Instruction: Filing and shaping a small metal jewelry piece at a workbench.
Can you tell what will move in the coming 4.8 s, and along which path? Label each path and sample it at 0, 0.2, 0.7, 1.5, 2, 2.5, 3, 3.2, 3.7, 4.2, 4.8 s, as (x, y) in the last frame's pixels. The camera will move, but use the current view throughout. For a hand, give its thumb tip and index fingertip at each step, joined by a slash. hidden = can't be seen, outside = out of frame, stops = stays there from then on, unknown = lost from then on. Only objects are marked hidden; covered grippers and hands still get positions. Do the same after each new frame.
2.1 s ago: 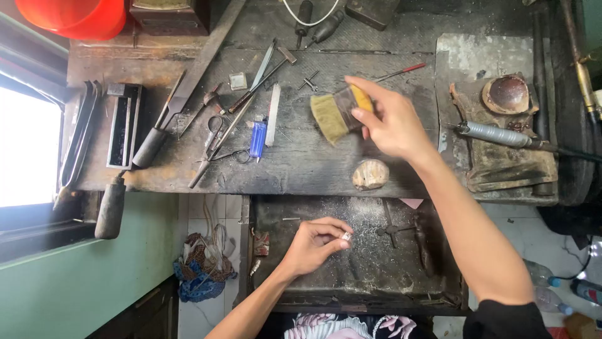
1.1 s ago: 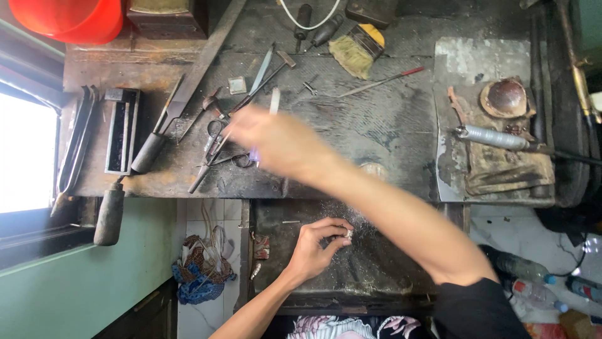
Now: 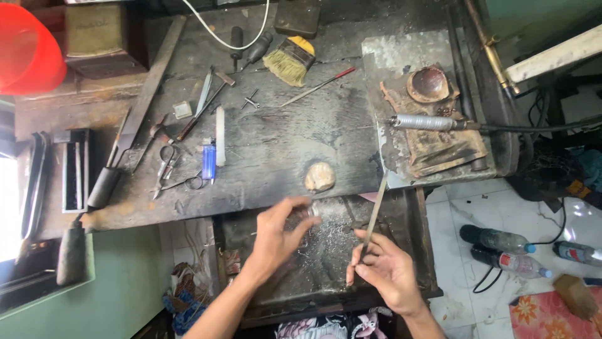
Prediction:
slim metal hand file: (373, 217) (372, 201) (355, 173) (332, 143) (325, 140) (325, 138) (325, 137) (342, 156) (340, 156) (342, 158) (345, 163)
small silver ring: (311, 211) (331, 177) (341, 161) stops
left hand: (319, 221)/(313, 202) (333, 184)/(335, 170) (341, 172)/(344, 155) (338, 168)/(341, 158) (338, 169)/(338, 162) (337, 169)/(342, 158) (336, 169)/(340, 158) stops
right hand: (358, 270)/(356, 230) (366, 245)/(362, 215) (368, 201)/(368, 183) (360, 172)/(349, 163) (357, 166)/(344, 159) (357, 165)/(344, 159) (356, 162)/(346, 161) (370, 182)/(360, 176) (368, 182)/(358, 177) (367, 184)/(358, 179) (367, 188)/(358, 182)

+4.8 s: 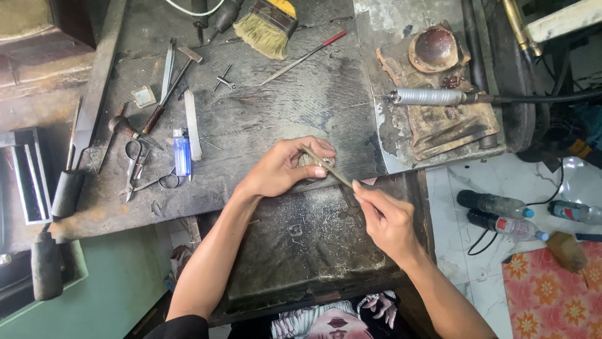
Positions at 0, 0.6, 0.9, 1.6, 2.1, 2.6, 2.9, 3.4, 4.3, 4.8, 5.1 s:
slim metal hand file: (332, 170) (315, 151) (331, 169) (307, 143) (304, 142) (304, 143) (317, 152) (309, 146) (317, 150) (311, 143) (329, 167)
right hand: (360, 194)/(349, 189) (347, 176)/(337, 173) (358, 195)/(350, 190) (339, 171)/(330, 168) (338, 172)/(329, 168) (340, 172)/(329, 167) (348, 179)/(339, 175) (343, 173)/(333, 169) (349, 176)/(341, 173) (342, 171)/(334, 169) (357, 195)/(348, 190)

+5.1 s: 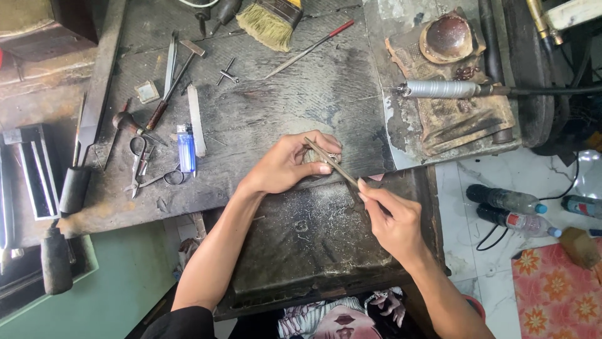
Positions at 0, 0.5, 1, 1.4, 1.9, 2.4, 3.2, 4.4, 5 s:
slim metal hand file: (336, 165) (336, 164) (332, 161) (334, 163) (332, 162) (324, 155) (334, 161) (343, 167) (337, 169)
small silver ring: (332, 159) (333, 159) (334, 157) (334, 157) (333, 158) (333, 158) (331, 157) (328, 169) (357, 164)
left hand: (327, 172)/(334, 157) (327, 171)/(333, 156) (328, 171)/(332, 158) (329, 170)/(332, 159) (328, 171)/(332, 159) (328, 171)/(334, 158) (326, 169)/(334, 154) (339, 182)/(324, 172) (336, 171)/(326, 165)
right hand: (365, 194)/(355, 189) (365, 190)/(356, 187) (363, 187)/(354, 183) (365, 190)/(354, 185) (361, 188)/(352, 184) (357, 180)/(345, 173) (364, 188)/(355, 182) (353, 202)/(349, 186) (357, 201)/(348, 189)

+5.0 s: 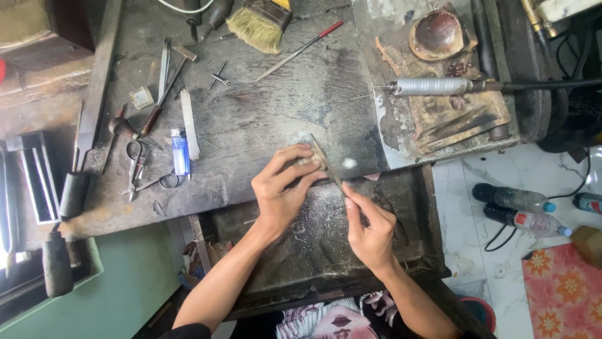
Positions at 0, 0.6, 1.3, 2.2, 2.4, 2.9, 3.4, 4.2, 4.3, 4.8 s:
slim metal hand file: (330, 169) (435, 160) (372, 174) (331, 178) (330, 177) (327, 171) (326, 173) (323, 170) (328, 177) (325, 176)
small silver ring: (349, 163) hidden hidden (314, 169) stops
left hand: (328, 170)/(318, 165) (342, 215)/(342, 208) (324, 216)/(329, 213) (313, 179)/(308, 161) (319, 175)/(311, 156) (316, 174)/(314, 166) (322, 171)/(315, 168) (318, 173)/(314, 166) stops
right hand: (351, 200)/(342, 188) (411, 178)/(416, 169) (372, 196)/(371, 194) (346, 210)/(342, 192) (346, 211)/(344, 192) (345, 212)/(343, 192) (349, 210)/(341, 196) (342, 210)/(341, 188) (346, 216)/(344, 197) (345, 215)/(343, 196)

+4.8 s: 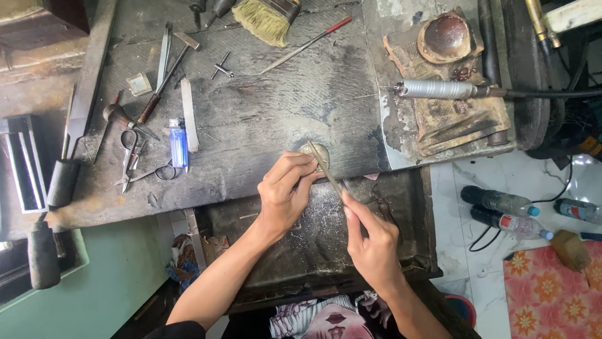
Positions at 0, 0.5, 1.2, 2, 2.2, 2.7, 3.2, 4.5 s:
slim metal hand file: (328, 174) (327, 171) (317, 146) (318, 150) (316, 149) (319, 155) (320, 158) (304, 136)
right hand: (347, 214)/(346, 195) (350, 209)/(342, 192) (344, 184)/(334, 166) (348, 187)/(335, 170) (347, 186)/(335, 169) (348, 192)/(337, 177) (349, 194)/(337, 177) (334, 170)/(322, 153)

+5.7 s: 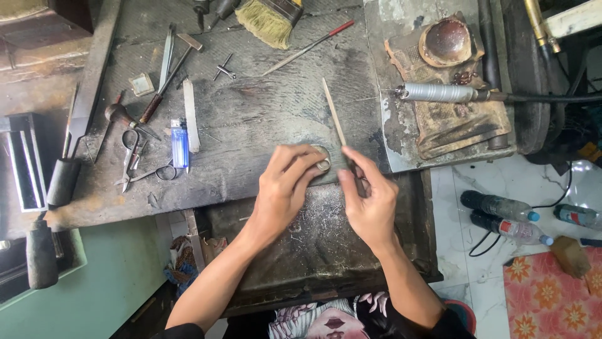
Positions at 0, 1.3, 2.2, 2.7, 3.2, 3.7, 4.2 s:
slim metal hand file: (336, 118) (310, 146) (318, 150) (313, 148) (311, 145) stops
right hand: (346, 170)/(342, 150) (345, 179)/(332, 167) (351, 181)/(339, 169) (348, 179)/(335, 168) (346, 177)/(333, 167) stops

